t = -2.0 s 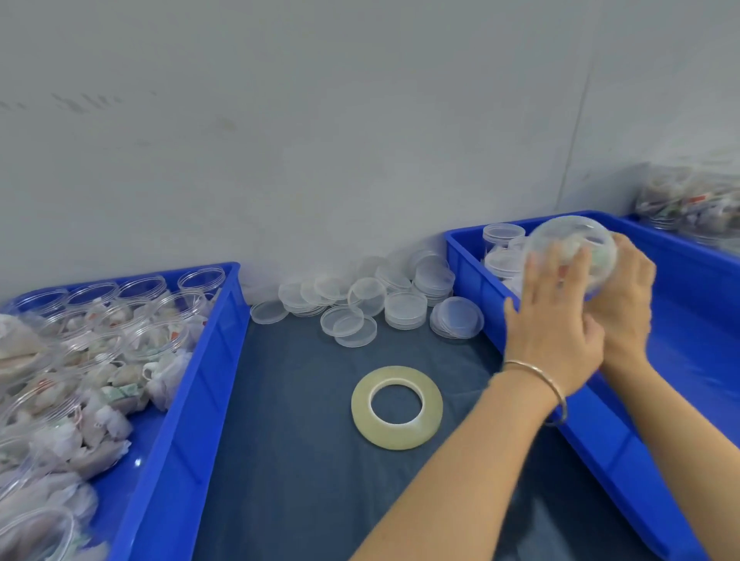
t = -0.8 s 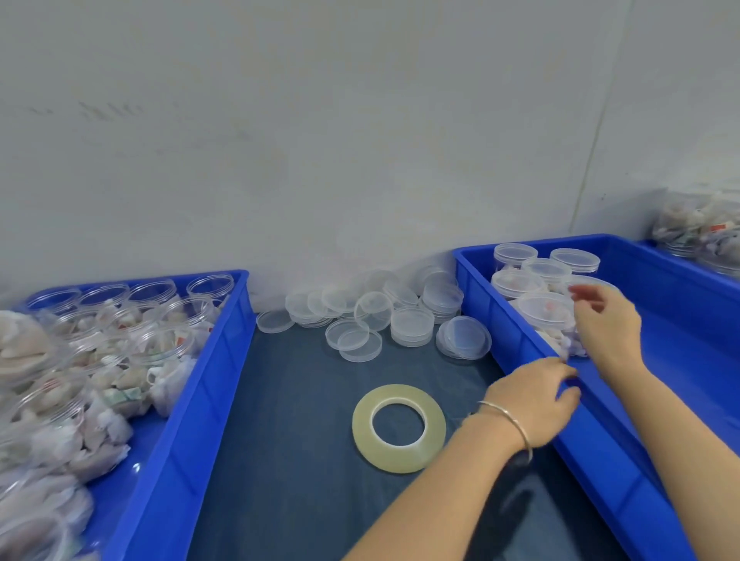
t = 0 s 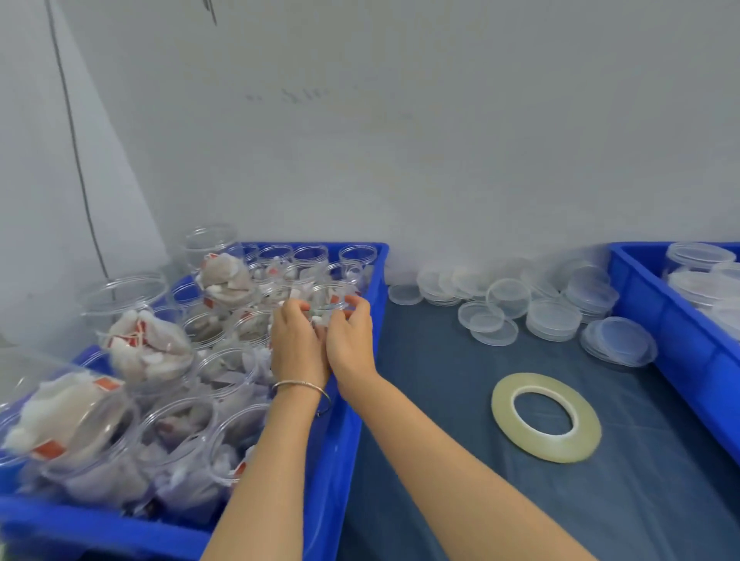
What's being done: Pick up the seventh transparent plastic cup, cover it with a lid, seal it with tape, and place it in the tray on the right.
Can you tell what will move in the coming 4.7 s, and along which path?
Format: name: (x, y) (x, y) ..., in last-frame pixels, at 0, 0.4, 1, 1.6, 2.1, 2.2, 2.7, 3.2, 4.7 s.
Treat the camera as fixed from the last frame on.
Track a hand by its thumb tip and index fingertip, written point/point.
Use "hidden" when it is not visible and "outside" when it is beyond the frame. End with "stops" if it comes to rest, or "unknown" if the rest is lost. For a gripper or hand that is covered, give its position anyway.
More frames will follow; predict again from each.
clear plastic cup with white packets: (237, 382) (229, 375) (272, 343) (454, 378) (463, 402) (463, 401) (490, 416) (499, 417) (507, 403)
round translucent plastic lid: (495, 331) (495, 331) (495, 331) (495, 331) (495, 331) (495, 331) (544, 356) (487, 381) (496, 380)
left hand: (314, 328)/(306, 310) (281, 352)/(255, 324) (297, 310)/(310, 288) (490, 371)/(438, 301) (497, 411)/(450, 354) (498, 409)/(450, 355) (522, 424)/(474, 367) (522, 418)/(483, 373) (543, 436)/(471, 348)
right hand: (339, 315)/(342, 293) (314, 339)/(299, 315) (281, 354)/(285, 336) (434, 424)/(452, 345) (489, 363)/(493, 327) (484, 365)/(491, 333) (563, 332)/(552, 349) (490, 367)/(458, 336) (537, 394)/(534, 370)

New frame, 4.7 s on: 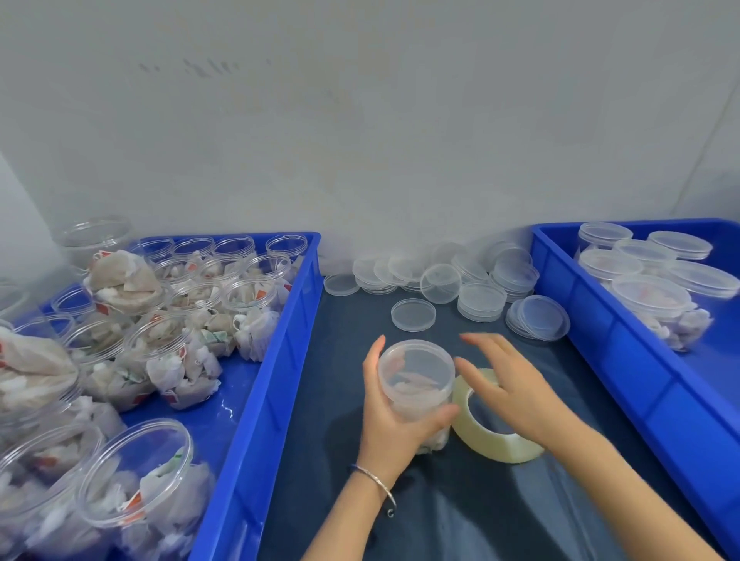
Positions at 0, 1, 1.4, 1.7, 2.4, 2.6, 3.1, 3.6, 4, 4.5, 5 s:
yellowish roll of clear tape: (497, 415) (539, 416) (532, 417) (532, 413) (514, 380) (561, 372) (538, 389) (531, 384) (513, 382) (512, 381) (551, 363)
left hand: (461, 420)/(393, 339) (496, 387)/(491, 355) (476, 392)/(485, 387) (475, 383)/(485, 397) (471, 356)/(455, 370) (410, 380)/(393, 373) (388, 416)/(383, 410) (389, 405)/(382, 402) (389, 393)/(371, 369) (434, 406)/(402, 367) (452, 409)/(402, 364)
right hand: (457, 379)/(457, 355) (531, 453)/(545, 450) (521, 460)/(531, 455) (520, 454)/(532, 448) (519, 411)/(503, 352) (510, 385)/(499, 319) (485, 404)/(461, 364) (479, 395)/(455, 357) (464, 399)/(444, 365) (461, 387)/(442, 357) (554, 392)/(571, 393)

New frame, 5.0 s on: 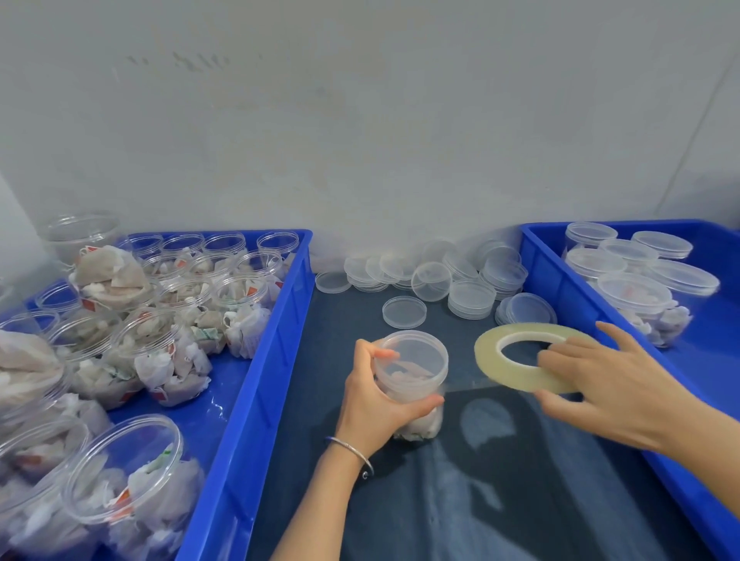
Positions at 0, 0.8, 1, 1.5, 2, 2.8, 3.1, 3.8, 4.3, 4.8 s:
clear plastic cup with white packets: (413, 386) (407, 384) (403, 382) (410, 393) (391, 416) (395, 413) (396, 405) (395, 395) (394, 390) (399, 390)
round translucent plastic lid: (410, 360) (407, 358) (403, 355) (407, 366) (389, 384) (394, 381) (394, 374) (386, 361) (390, 361) (391, 348)
yellowish roll of clear tape: (538, 356) (456, 321) (470, 328) (499, 375) (545, 443) (482, 328) (471, 330) (478, 336) (479, 340) (488, 345)
left hand: (442, 403)/(393, 359) (411, 407)/(389, 341) (402, 402)/(369, 328) (447, 402)/(391, 339) (412, 432)/(387, 354) (395, 432)/(386, 355) (392, 414)/(390, 334) (425, 372)/(412, 342) (430, 360)/(419, 343) (428, 351)/(423, 336)
right hand: (540, 385)/(557, 386) (443, 345)/(464, 345) (449, 355)/(466, 352) (491, 399)/(518, 399) (554, 394)/(587, 447) (460, 363)/(486, 350) (449, 362)/(481, 356) (462, 373)/(489, 362) (457, 375)/(487, 367) (448, 369)/(485, 377)

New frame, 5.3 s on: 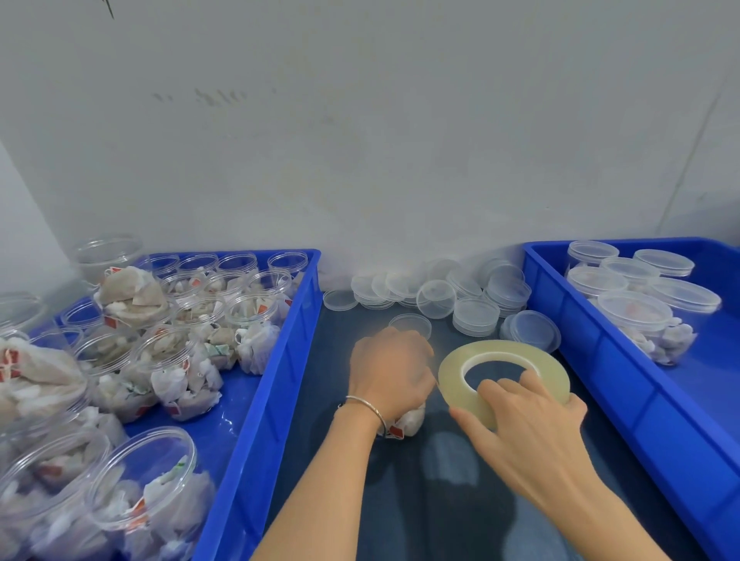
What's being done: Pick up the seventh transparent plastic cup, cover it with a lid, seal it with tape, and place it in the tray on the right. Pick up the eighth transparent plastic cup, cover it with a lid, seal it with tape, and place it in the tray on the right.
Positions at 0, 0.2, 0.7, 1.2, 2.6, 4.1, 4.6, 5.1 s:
clear plastic cup with white packets: (399, 396) (397, 382) (383, 368) (574, 333) (681, 333) stops
clear plastic cup with white packets: (180, 374) (180, 374) (180, 374) (180, 374) (180, 374) (237, 307) (393, 405) (394, 405)
round translucent plastic lid: (396, 352) (397, 348) (382, 347) (573, 304) (685, 305) stops
yellowish roll of clear tape: (503, 383) (498, 393) (490, 400) (476, 409) stops
left hand: (425, 366)/(428, 354) (418, 343)/(415, 335) (407, 349)/(404, 344) (604, 306)/(607, 294) (581, 367)/(575, 377) (254, 302)/(259, 307) (408, 410)/(405, 412) (424, 432)/(374, 376)
right hand: (451, 396)/(486, 411) (432, 420)/(482, 442) (449, 417)/(472, 423) (537, 325)/(570, 275) (648, 321)/(625, 308) (270, 349)/(294, 289) (409, 367)/(413, 335) (416, 368)/(422, 322)

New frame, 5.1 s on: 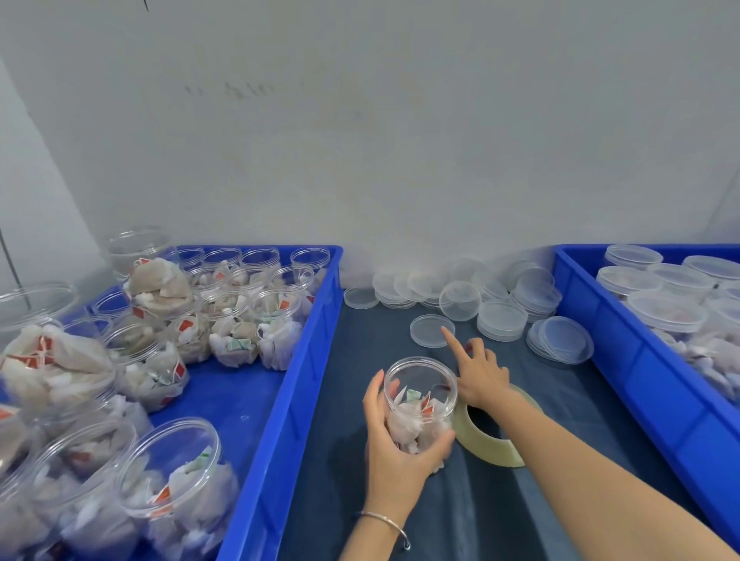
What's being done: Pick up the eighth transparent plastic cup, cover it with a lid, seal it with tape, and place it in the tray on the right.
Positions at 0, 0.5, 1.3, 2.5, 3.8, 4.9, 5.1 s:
clear plastic cup with white packets: (420, 411) (424, 409) (445, 418) (460, 426) (476, 430) (461, 419) (461, 419)
round translucent plastic lid: (432, 331) (450, 363) (450, 387) (458, 393) (477, 407) (465, 397) (465, 397)
yellowish roll of clear tape: (497, 423) (497, 423) (497, 423) (497, 423) (545, 435) (585, 430) (578, 421)
left hand: (450, 440)/(399, 379) (449, 441)/(406, 385) (486, 459)/(449, 392) (488, 448)/(459, 386) (511, 487)/(458, 412) (585, 426)/(545, 351) (545, 413)/(543, 397)
right hand: (439, 372)/(446, 324) (448, 380)/(455, 360) (420, 390)/(425, 347) (414, 402)/(408, 360) (516, 468)/(522, 452) (572, 451)/(574, 452) (584, 455)/(568, 453)

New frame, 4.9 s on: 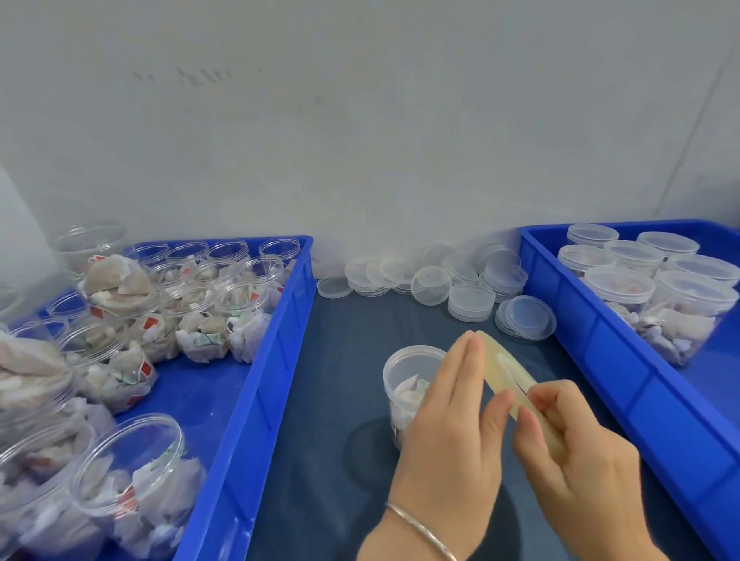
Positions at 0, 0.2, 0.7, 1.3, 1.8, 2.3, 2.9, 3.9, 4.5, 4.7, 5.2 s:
round translucent plastic lid: (416, 372) (416, 372) (416, 372) (416, 372) (416, 372) (416, 372) (425, 373) (424, 367) (418, 368) (415, 367) (404, 360)
yellowish roll of clear tape: (520, 393) (514, 386) (538, 368) (533, 346) (541, 384) (535, 375) (518, 363) (527, 362) (527, 319) (480, 315) (452, 317)
left hand: (523, 391)/(493, 324) (493, 383)/(493, 368) (498, 394)/(501, 416) (487, 330)/(465, 336) (398, 428)/(390, 442) (397, 420)/(386, 432) (396, 403)/(387, 409) (451, 408)/(413, 371) (446, 416)/(409, 374) (439, 418)/(405, 375) (406, 405)/(400, 330)
right hand: (516, 417)/(522, 418) (526, 418)/(516, 419) (505, 401)/(507, 394) (538, 378)/(531, 292) (486, 411)/(478, 363) (482, 400)/(470, 354) (473, 382)/(466, 352) (504, 394)/(544, 389) (502, 336)/(533, 344) (458, 329)/(479, 331) (431, 334)/(459, 331)

